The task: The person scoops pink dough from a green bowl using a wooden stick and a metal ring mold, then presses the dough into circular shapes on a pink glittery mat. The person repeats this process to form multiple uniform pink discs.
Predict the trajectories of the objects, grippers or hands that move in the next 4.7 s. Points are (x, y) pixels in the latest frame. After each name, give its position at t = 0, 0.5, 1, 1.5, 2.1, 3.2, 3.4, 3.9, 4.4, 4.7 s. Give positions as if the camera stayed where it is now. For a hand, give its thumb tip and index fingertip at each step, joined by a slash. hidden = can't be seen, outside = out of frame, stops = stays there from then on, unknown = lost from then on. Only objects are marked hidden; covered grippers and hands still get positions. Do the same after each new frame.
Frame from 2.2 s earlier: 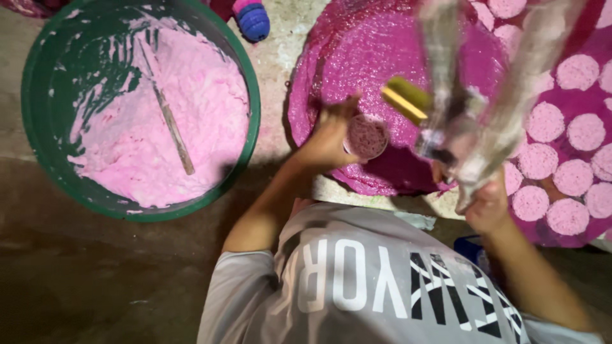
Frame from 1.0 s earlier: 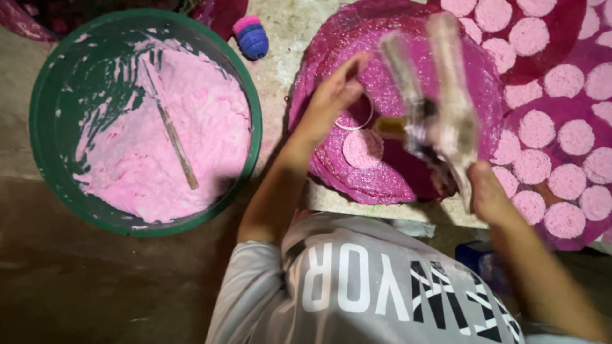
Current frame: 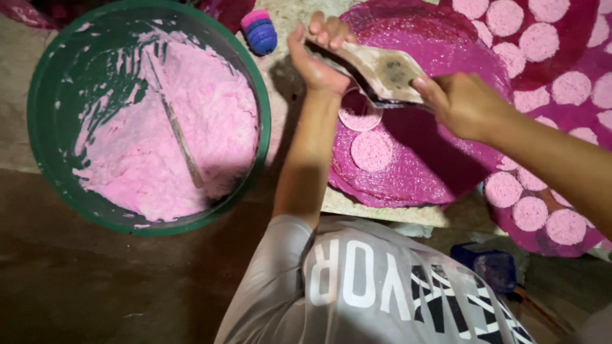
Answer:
wooden dough press with brass nozzle: (387, 78) (393, 90) (391, 79) (403, 81) (492, 137) (437, 307) (444, 343) (243, 278) (143, 207) (115, 217)
thin ring mold: (361, 110) (361, 110) (361, 110) (363, 117) (362, 120) (359, 80) stops
left hand: (300, 25)/(315, 36) (309, 34)/(324, 44) (305, 19)/(321, 31) (346, 86)/(349, 72) (343, 147)/(361, 118) (423, 283)/(436, 266) (422, 331)/(432, 317) (230, 275)/(242, 260) (164, 229)/(176, 229) (132, 241)/(136, 236)
right hand: (416, 78)/(432, 114) (424, 87)/(437, 128) (419, 79)/(433, 116) (443, 89)/(436, 120) (507, 169)/(464, 164) outside/(527, 302) outside/(516, 331) (395, 329)/(407, 286) (159, 232)/(98, 239) (145, 251)/(75, 285)

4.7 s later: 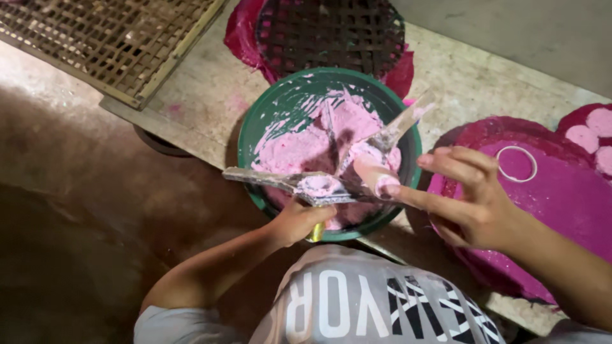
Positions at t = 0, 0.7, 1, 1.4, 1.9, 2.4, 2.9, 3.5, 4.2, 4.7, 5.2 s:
wooden dough press with brass nozzle: (330, 186) (272, 156) (272, 156) (275, 158) (264, 141) (321, 160) (315, 154) (290, 144) (311, 158) (279, 136) (288, 121)
wooden stick: (333, 139) (364, 154) (360, 148) (353, 140) (390, 160) (439, 175) (436, 175) (404, 154) (445, 165) (361, 143) (351, 142)
left hand: (333, 210)/(334, 208) (290, 168)/(287, 158) (293, 169)/(289, 158) (296, 169)/(291, 156) (280, 148)/(267, 126) (327, 173)/(323, 145) (319, 159)/(319, 132) (309, 150)/(302, 127) (316, 163)/(313, 126) (298, 145)/(285, 120) (299, 131)/(285, 104)
right hand: (419, 199)/(393, 195) (366, 174)/(358, 160) (411, 122)/(405, 109) (374, 157)/(361, 142) (418, 174)/(398, 158) (404, 195)/(387, 172) (380, 184)/(365, 160) (432, 183)/(410, 160) (397, 185)/(385, 164) (377, 163)/(356, 133) (364, 166)/(352, 142)

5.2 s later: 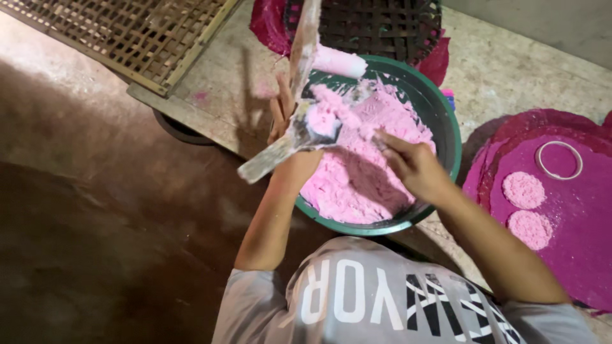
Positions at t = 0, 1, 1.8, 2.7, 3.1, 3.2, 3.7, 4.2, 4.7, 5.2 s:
wooden dough press with brass nozzle: (311, 115) (459, 209) outside outside outside outside outside outside outside outside
thin ring mold: (559, 160) (559, 160) (559, 160) (559, 160) (527, 182) (526, 178) (529, 179) (538, 185) stops
wooden stick: (373, 137) (351, 129) stops
round pink glittery mat: (557, 208) (557, 208) (604, 190) (551, 180) (559, 172) stops
left hand: (321, 125)/(308, 97) (422, 229)/(437, 211) (573, 218)/(594, 198) (480, 182)/(467, 151) (537, 199)/(559, 182) (535, 200)/(554, 187) (539, 198)/(553, 174) (542, 208)/(551, 153) (591, 115)/outside (574, 95)/(600, 75)
right hand: (388, 161)/(376, 137) (549, 207)/(574, 150) outside outside outside outside outside outside outside/(595, 271) outside

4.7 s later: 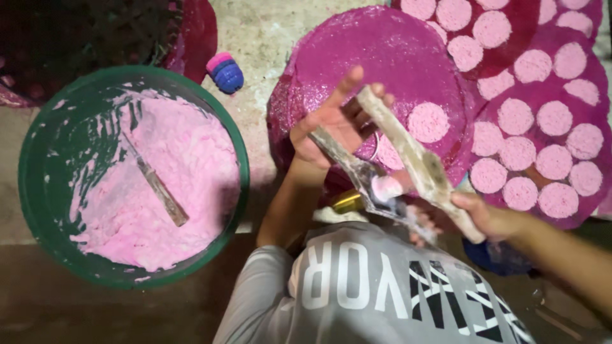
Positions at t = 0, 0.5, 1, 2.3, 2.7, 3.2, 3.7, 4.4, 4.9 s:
wooden dough press with brass nozzle: (402, 182) (398, 120) (363, 113) (375, 103) (359, 102) (452, 136) (478, 134) (348, 87) (342, 93)
thin ring mold: (363, 145) (363, 145) (363, 145) (363, 145) (363, 145) (354, 140) (326, 100) (323, 118) (323, 118)
left hand: (310, 114)/(362, 74) (299, 73)/(307, 41) (261, 68)/(278, 58) (293, 45)/(307, 41) (272, 42)/(294, 34) (354, 166)/(347, 108) (338, 129)/(312, 66) (243, 46)/(267, 50) (256, 64)/(268, 67)
right hand: (449, 190)/(412, 211) (458, 135)/(444, 167) (411, 124)/(410, 129) (410, 111)/(428, 151) (392, 109)/(402, 142) (484, 186)/(436, 164) (509, 188)/(457, 162) (383, 90)/(407, 128) (369, 93)/(397, 122)

